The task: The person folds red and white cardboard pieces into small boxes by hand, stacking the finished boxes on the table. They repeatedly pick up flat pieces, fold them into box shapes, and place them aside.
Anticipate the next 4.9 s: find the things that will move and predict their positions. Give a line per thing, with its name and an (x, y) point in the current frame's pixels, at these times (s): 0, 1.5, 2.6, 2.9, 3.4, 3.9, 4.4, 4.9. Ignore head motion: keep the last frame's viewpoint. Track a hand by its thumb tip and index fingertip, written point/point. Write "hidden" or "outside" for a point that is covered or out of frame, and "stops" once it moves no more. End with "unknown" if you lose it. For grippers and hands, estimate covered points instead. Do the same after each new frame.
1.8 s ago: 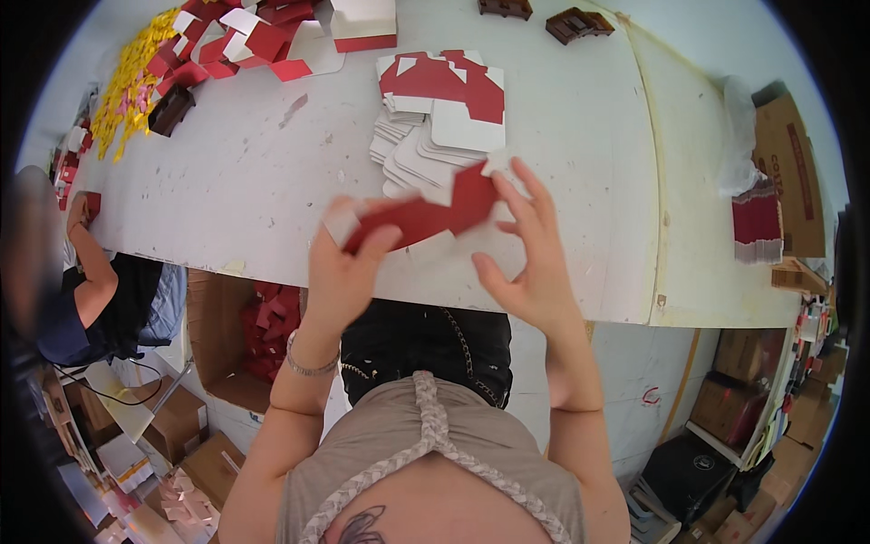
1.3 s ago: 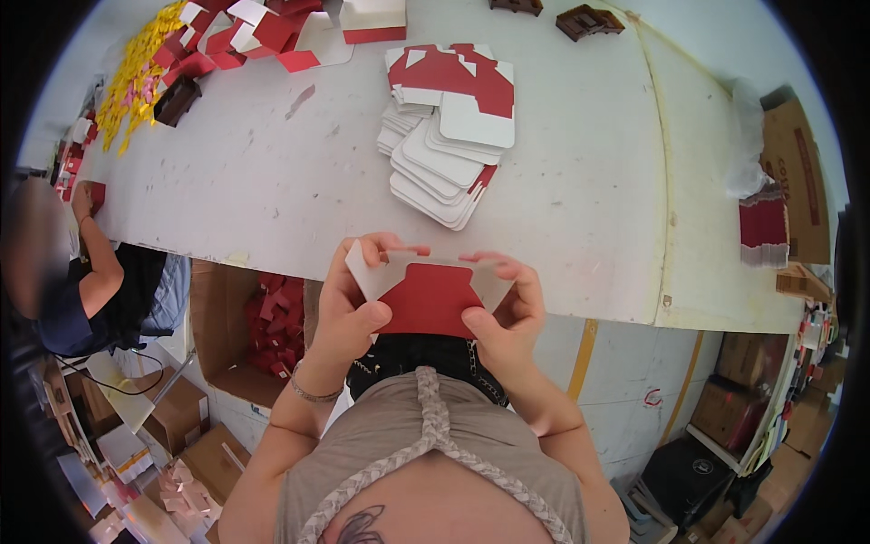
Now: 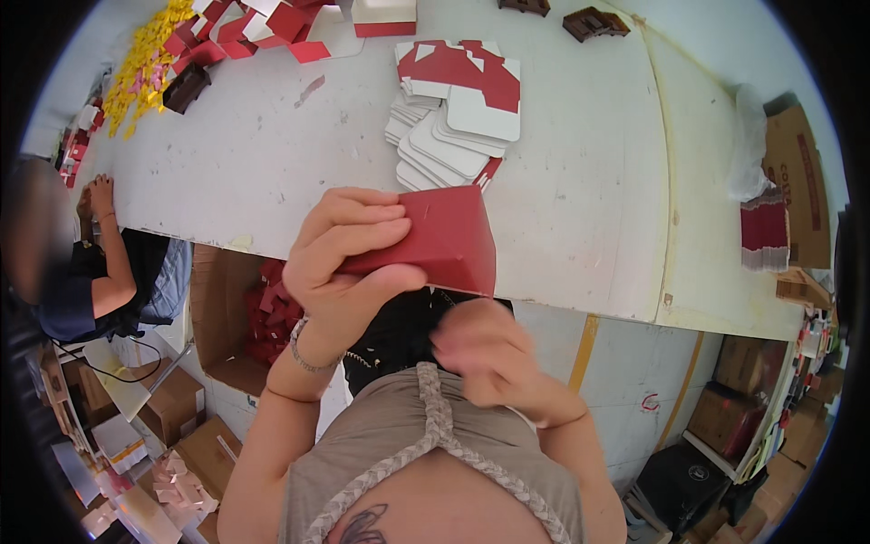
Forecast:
red and white cardboard box: (465, 84) (473, 85) (430, 330) (430, 363) (440, 318) (469, 319) (461, 305) (345, 14)
left hand: (435, 281)/(407, 231) (406, 121)/(370, 87) (391, 306)/(396, 281) (416, 342)/(422, 340) (462, 353)/(457, 318) (469, 381)/(470, 329) (471, 353)/(445, 285) (313, 51)/(312, 46)
right hand: (465, 338)/(443, 337) (509, 113)/(536, 85) (466, 314)/(480, 311) (442, 350)/(438, 314) (485, 277)/(467, 273) (419, 340)/(397, 292) (435, 314)/(437, 292) (493, 109)/(519, 91)

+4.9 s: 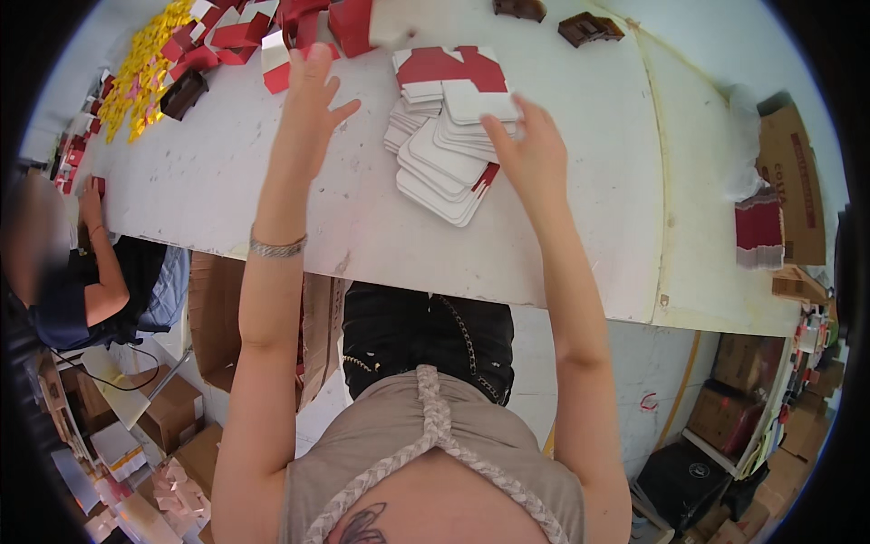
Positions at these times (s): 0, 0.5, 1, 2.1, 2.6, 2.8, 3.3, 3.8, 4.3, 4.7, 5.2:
red and white cardboard box: (459, 80) (468, 146) (422, 201) (434, 316) (429, 358) (427, 357) (429, 359) (433, 254) (471, 332) (467, 289) hidden
left hand: (317, 59)/(314, 53) (424, 155)/(378, 119) (380, 213)/(363, 167) (420, 330)/(395, 303) (394, 328)/(389, 326) (400, 327)/(400, 327) (413, 343)/(417, 345) (443, 300)/(428, 250) (470, 387)/(458, 337) (476, 343)/(445, 247) (405, 88)/(348, 55)
right hand: (492, 117)/(517, 99) (523, 177)/(534, 177) (488, 240)/(514, 197) (452, 326)/(477, 305) (479, 332)/(475, 344) (477, 331)/(464, 351) (435, 338)/(422, 314) (475, 339)/(459, 320) (426, 352)/(426, 303) (445, 295)/(455, 260) (518, 141)/(552, 116)

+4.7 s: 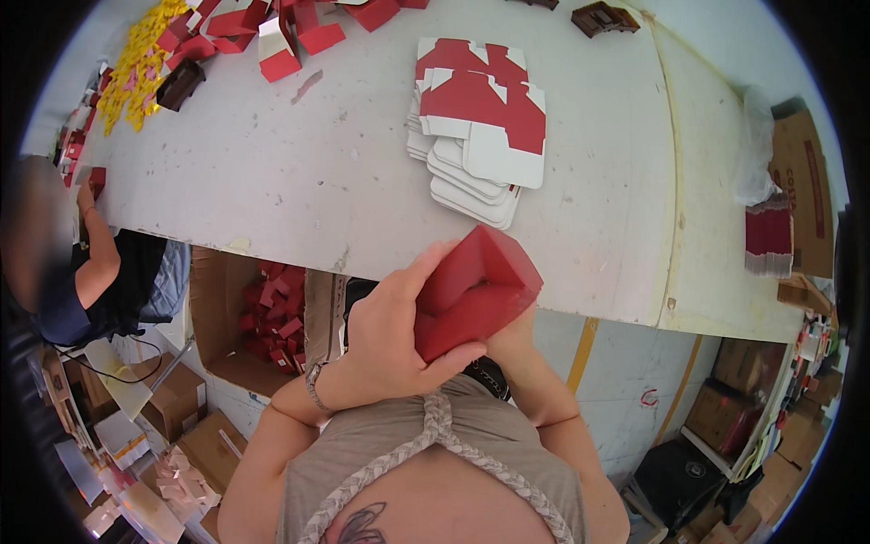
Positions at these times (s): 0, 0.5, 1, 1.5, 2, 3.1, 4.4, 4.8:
red and white cardboard box: (487, 120) (486, 121) (461, 219) (437, 300) (430, 363) (431, 310) (467, 318) (489, 276)
left hand: (479, 350)/(448, 251) (407, 76)/(346, 41) (411, 229)/(410, 189) (403, 307)/(387, 268) (408, 315)/(420, 297) (425, 298)/(427, 285) (483, 382)/(479, 336) (480, 340)/(461, 237)
right hand: (448, 297)/(459, 261) (527, 132)/(564, 107) (483, 234)/(531, 167) (468, 323)/(502, 290) (479, 319)/(464, 328) (448, 283)/(434, 261) (448, 338)/(444, 291) (458, 275)/(468, 242)

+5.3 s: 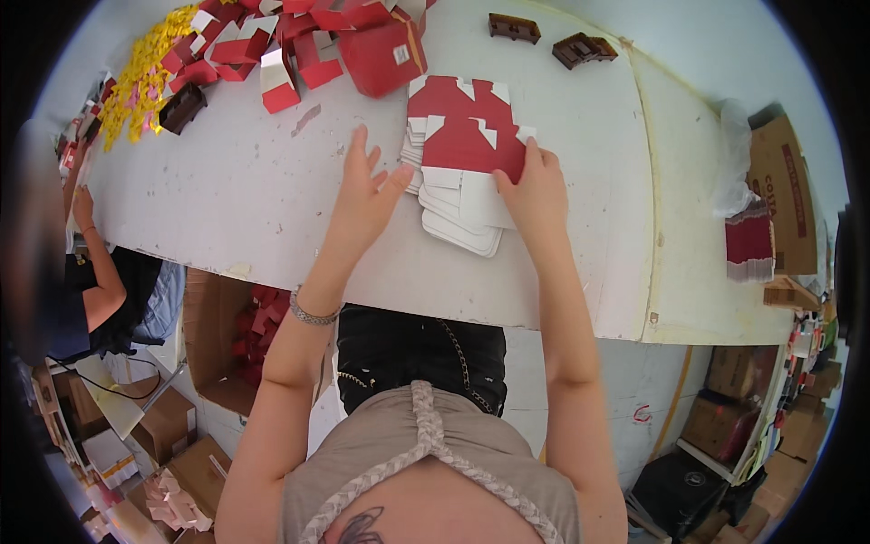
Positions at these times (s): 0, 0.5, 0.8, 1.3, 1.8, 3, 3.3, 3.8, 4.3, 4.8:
red and white cardboard box: (474, 163) (436, 222) (443, 255) (440, 263) (438, 281) (479, 344) (478, 342) (464, 294) (461, 318) (459, 301)
left hand: (404, 166)/(358, 125) (414, 230)/(415, 196) (395, 244)/(395, 213) (423, 218)/(420, 193) (415, 287)/(422, 287) (481, 397)/(484, 363) (486, 386)/(469, 302) (468, 362)/(444, 250) (458, 366)/(428, 261) (451, 372)/(424, 259)
right hand: (499, 172)/(530, 140) (445, 258)/(493, 202) (453, 274)/(505, 238) (479, 233)/(470, 229) (458, 262)/(451, 254) (429, 355)/(402, 313) (438, 357)/(427, 304) (447, 296)/(452, 267) (424, 341)/(423, 287) (419, 311)/(424, 281)

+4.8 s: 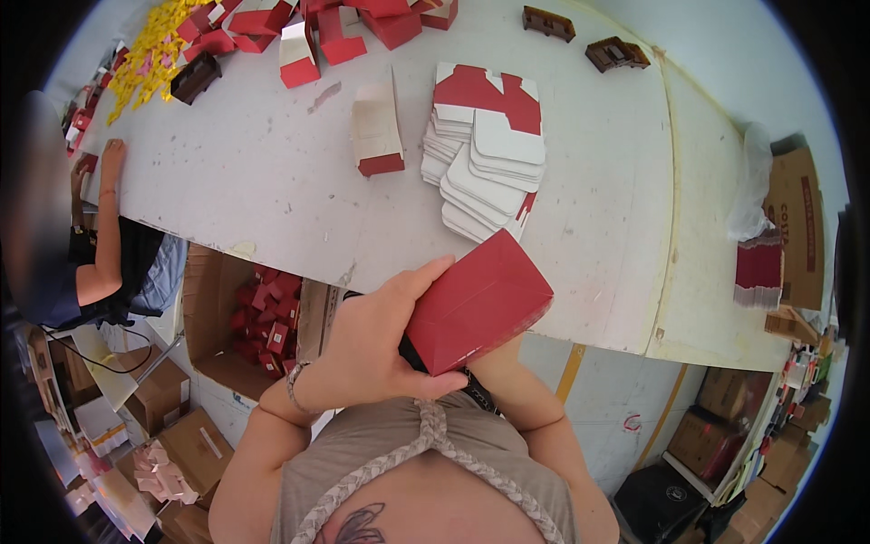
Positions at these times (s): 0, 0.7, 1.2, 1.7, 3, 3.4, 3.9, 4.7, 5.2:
red and white cardboard box: (378, 128) (340, 42) (370, 127) stops
red and white cardboard box: (491, 107) (498, 105) (469, 223) (462, 276) (438, 342) (456, 323) (473, 341) hidden hidden
red and white cardboard box: hidden hidden (493, 110) (493, 110) (493, 110) (493, 110) (493, 110) (511, 108) (480, 227)
left hand: (462, 375)/(444, 257) (367, 108)/(352, 71) (432, 223)/(431, 183) (427, 272)/(405, 236) (443, 332)/(441, 306) (446, 359)/(442, 298) (479, 397)/(466, 306) (446, 177)/(399, 109) (452, 258)/(451, 204)
right hand: (433, 309)/(441, 278) (525, 136)/(551, 129) (495, 232)/(540, 179) (489, 301)/(526, 256) (454, 339)/(460, 302) (430, 354)/(426, 318) (436, 351)/(441, 310) (544, 145)/(569, 120) (486, 281)/(544, 210)

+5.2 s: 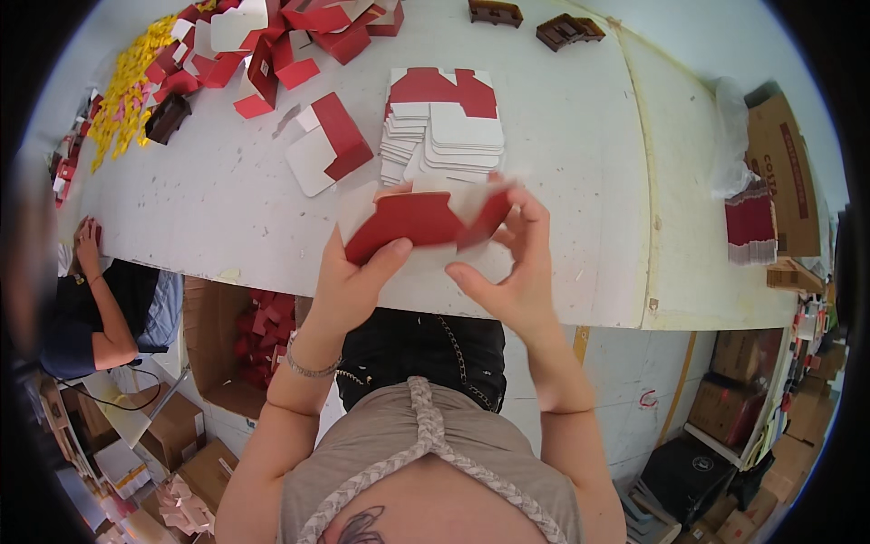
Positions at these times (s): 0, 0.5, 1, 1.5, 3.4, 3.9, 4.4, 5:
red and white cardboard box: (424, 220) (424, 330) (416, 375) (425, 346) hidden hidden hidden hidden
red and white cardboard box: (446, 103) (446, 103) (446, 103) (446, 103) (414, 162) (419, 286) (418, 365) (418, 361)
left hand: (411, 255)/(403, 204) (386, 326)/(375, 271) (412, 390)/(409, 384) (451, 367)/(450, 313) (376, 165)/(361, 133) (395, 301)/(378, 261) (373, 337)/(378, 319) (412, 341)/(414, 331)
right hand: (451, 274)/(498, 196) (464, 314)/(482, 300) (419, 364)/(419, 348) (481, 340)/(457, 289) (490, 177)/(499, 140) (425, 330)/(466, 285) (471, 355)/(461, 323) (448, 350)/(425, 327)

